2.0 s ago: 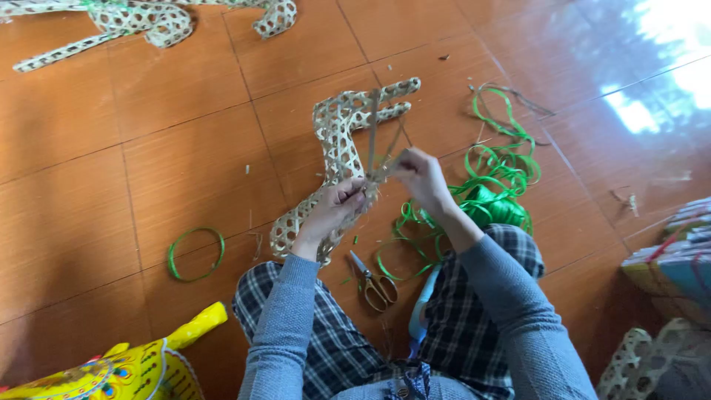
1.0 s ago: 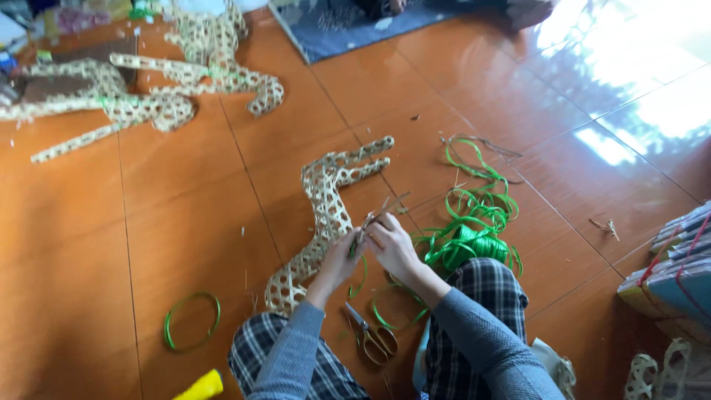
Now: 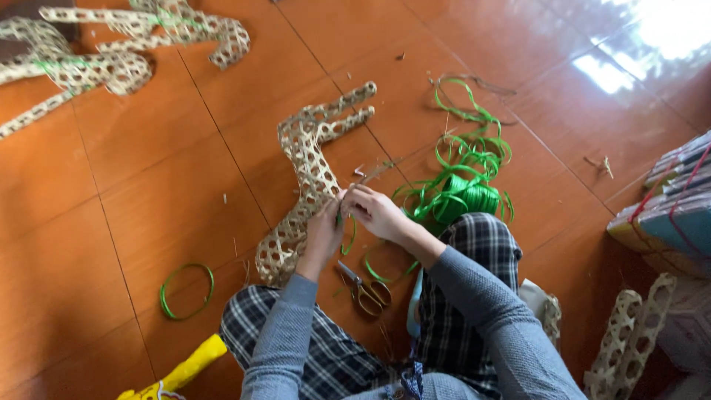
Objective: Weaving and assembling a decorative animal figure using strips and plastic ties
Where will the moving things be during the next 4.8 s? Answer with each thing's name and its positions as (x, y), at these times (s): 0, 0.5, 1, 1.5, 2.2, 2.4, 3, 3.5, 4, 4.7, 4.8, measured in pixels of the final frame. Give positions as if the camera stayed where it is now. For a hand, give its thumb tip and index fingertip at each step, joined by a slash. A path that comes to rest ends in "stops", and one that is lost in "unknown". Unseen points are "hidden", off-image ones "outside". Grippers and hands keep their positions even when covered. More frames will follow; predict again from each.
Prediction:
narrow woven bamboo tube with loose strip ends: (333, 222) (316, 236) (323, 229) (319, 224) (319, 228) (324, 207) (323, 202) (327, 212) (340, 214) (339, 231) (340, 230)
left hand: (344, 212)/(347, 190) (346, 211)/(347, 200) (346, 212)/(346, 200) (340, 205)/(341, 197) (341, 213)/(341, 203) (333, 200)/(326, 195) (332, 209)/(326, 203) (341, 210)/(339, 208) (356, 222)/(354, 213) (361, 232)/(355, 244) (360, 231)/(355, 247)
right hand: (342, 208)/(344, 205) (339, 212)/(340, 210) (338, 215)/(337, 214) (345, 211)/(341, 215) (350, 219)/(348, 219) (343, 241)/(332, 244) (359, 205)/(347, 186) (358, 208)/(352, 169) (369, 201)/(375, 203) (350, 211)/(359, 220) (355, 212)/(361, 222)

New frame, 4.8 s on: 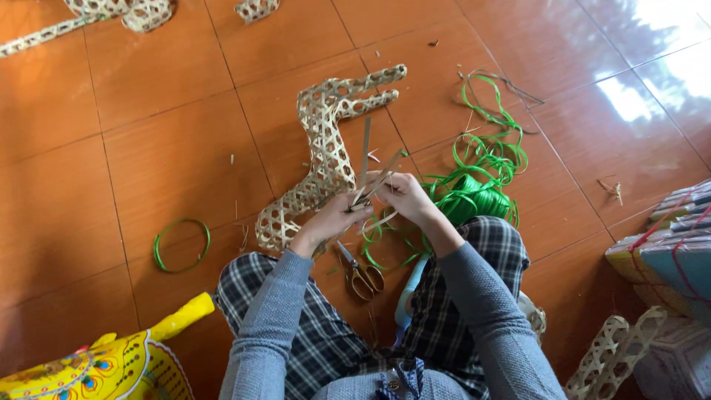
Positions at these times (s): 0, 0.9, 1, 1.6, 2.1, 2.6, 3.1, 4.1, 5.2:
narrow woven bamboo tube with loose strip ends: (355, 204) (348, 189) (349, 186) (346, 182) (352, 182) (359, 183) (348, 172) (346, 176) (263, 235)
left hand: (378, 208)/(370, 224) (363, 191)/(363, 185) (360, 189)/(363, 187) (354, 185)/(355, 181) (355, 191)/(353, 174) (369, 195)/(367, 177) (356, 180)/(358, 154) (353, 180)/(352, 159) (375, 206)/(375, 202)
right hand: (372, 190)/(377, 201) (375, 182)/(372, 185) (373, 181)/(371, 184) (371, 203)/(368, 199) (361, 193)/(374, 193) (367, 178)/(375, 191) (382, 171)/(378, 164) (381, 189)/(374, 178) (378, 190)/(378, 197)

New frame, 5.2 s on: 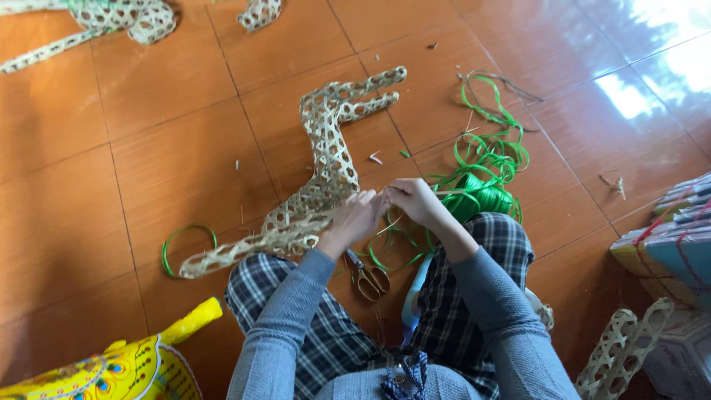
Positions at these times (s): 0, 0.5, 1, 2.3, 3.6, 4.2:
narrow woven bamboo tube with loose strip ends: (272, 240) (270, 222) (295, 223) (292, 232) stops
left hand: (382, 208)/(381, 205) (392, 229)/(382, 230) (373, 196)/(375, 185) (366, 208)/(378, 193) (373, 199)/(377, 189) (370, 187)/(367, 176)
right hand: (384, 193)/(384, 199) (397, 203)/(396, 203) (389, 183)/(383, 181) (372, 199)/(370, 208) (385, 205)/(390, 213) (391, 173)/(390, 187)

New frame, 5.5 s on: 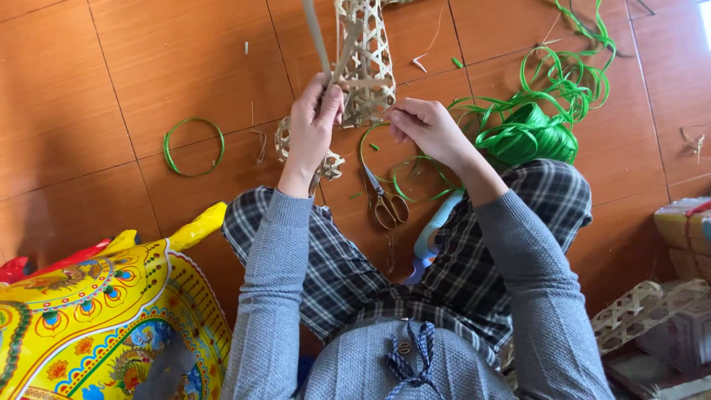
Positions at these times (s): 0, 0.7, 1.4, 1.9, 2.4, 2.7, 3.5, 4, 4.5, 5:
narrow woven bamboo tube with loose strip ends: (327, 117) (272, 113) (276, 107) (359, 140) (363, 164) (364, 168) (366, 174) (414, 135) (417, 118) (416, 137)
cut length of green plastic tie: (364, 144) (364, 144) (378, 120) (432, 141) (445, 83) (434, 96) (400, 116) (422, 136) (443, 159) (424, 171)
left hand: (340, 88)/(349, 93) (275, 79)/(283, 65) (281, 72)/(294, 74) (391, 101)/(390, 116) (387, 95)/(390, 103) (403, 111)/(409, 119) (415, 111)/(416, 129) (428, 130)/(428, 142) (429, 122)/(419, 128) (418, 143)/(414, 139)
right hand: (393, 115)/(384, 121) (379, 192)/(378, 186) (371, 176)/(375, 175) (431, 116)/(405, 97) (448, 97)/(439, 91) (442, 102)/(447, 101) (427, 122)/(410, 117) (425, 114)/(429, 114) (414, 103)/(422, 111) (449, 156)/(455, 160)

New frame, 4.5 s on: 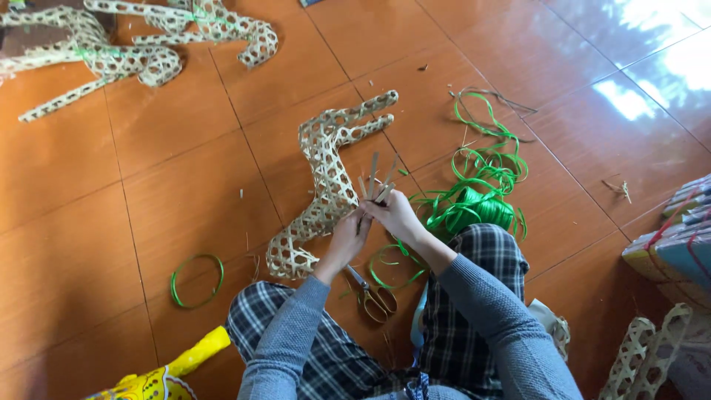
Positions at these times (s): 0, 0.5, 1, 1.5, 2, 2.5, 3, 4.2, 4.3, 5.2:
narrow woven bamboo tube with loose strip ends: (367, 213) (375, 229) (317, 273) (280, 262) (366, 244) (361, 278) (360, 283) (306, 235) (297, 241) (365, 289)
cut length of green plastic tie: (394, 239) (396, 276) (419, 298) (394, 301) (395, 266) (416, 252) (422, 255) (367, 212) (379, 194) (448, 256)
left hand: (374, 213)/(371, 220) (381, 235)/(379, 232) (402, 279)/(398, 273) (389, 259)/(384, 254) (377, 250)/(372, 255) (389, 248)/(382, 263) (391, 256)/(393, 265) (359, 198)/(357, 183) (365, 190)/(362, 175) (371, 208)/(384, 215)
right hand: (362, 204)/(369, 207) (398, 236)/(405, 238) (418, 238)/(414, 242) (392, 253)/(401, 254) (380, 238)/(381, 234) (374, 242)/(374, 243) (366, 236)/(365, 237) (368, 220)/(358, 207) (370, 212)/(362, 201) (390, 217)/(385, 218)

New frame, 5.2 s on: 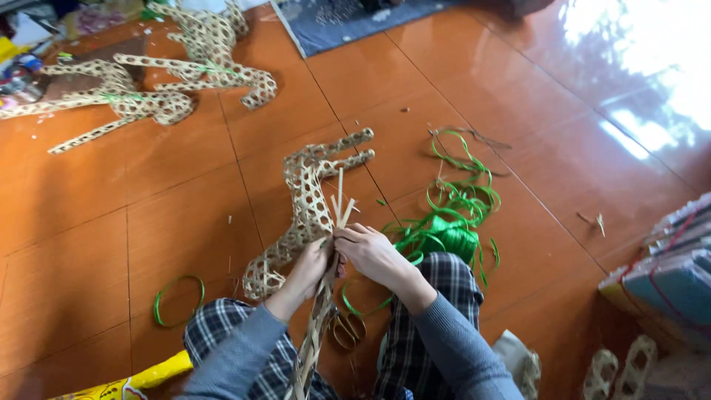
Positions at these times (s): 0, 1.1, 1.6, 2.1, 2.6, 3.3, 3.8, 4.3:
narrow woven bamboo tube with loose strip ends: (318, 317) (321, 327) (316, 329) (316, 332) (319, 339) (319, 340) (316, 343) (312, 348)
cut length of green plastic tie: (342, 278) (338, 294) (333, 298) (335, 281) (337, 292) (254, 280) (280, 302) (290, 301)
left hand: (332, 239)/(345, 246) (337, 277)/(330, 269) (334, 275)/(330, 274) (321, 269)/(321, 274) (322, 270)/(323, 277) (331, 279)/(317, 282) (323, 269)/(316, 274) (320, 270)/(318, 276)
right hand: (341, 247)/(337, 248) (323, 268)/(326, 269) (314, 270)/(328, 275) (326, 269)/(316, 267) (327, 273)/(322, 270) (337, 276)/(328, 270) (330, 268)/(317, 267) (324, 269)/(311, 267)

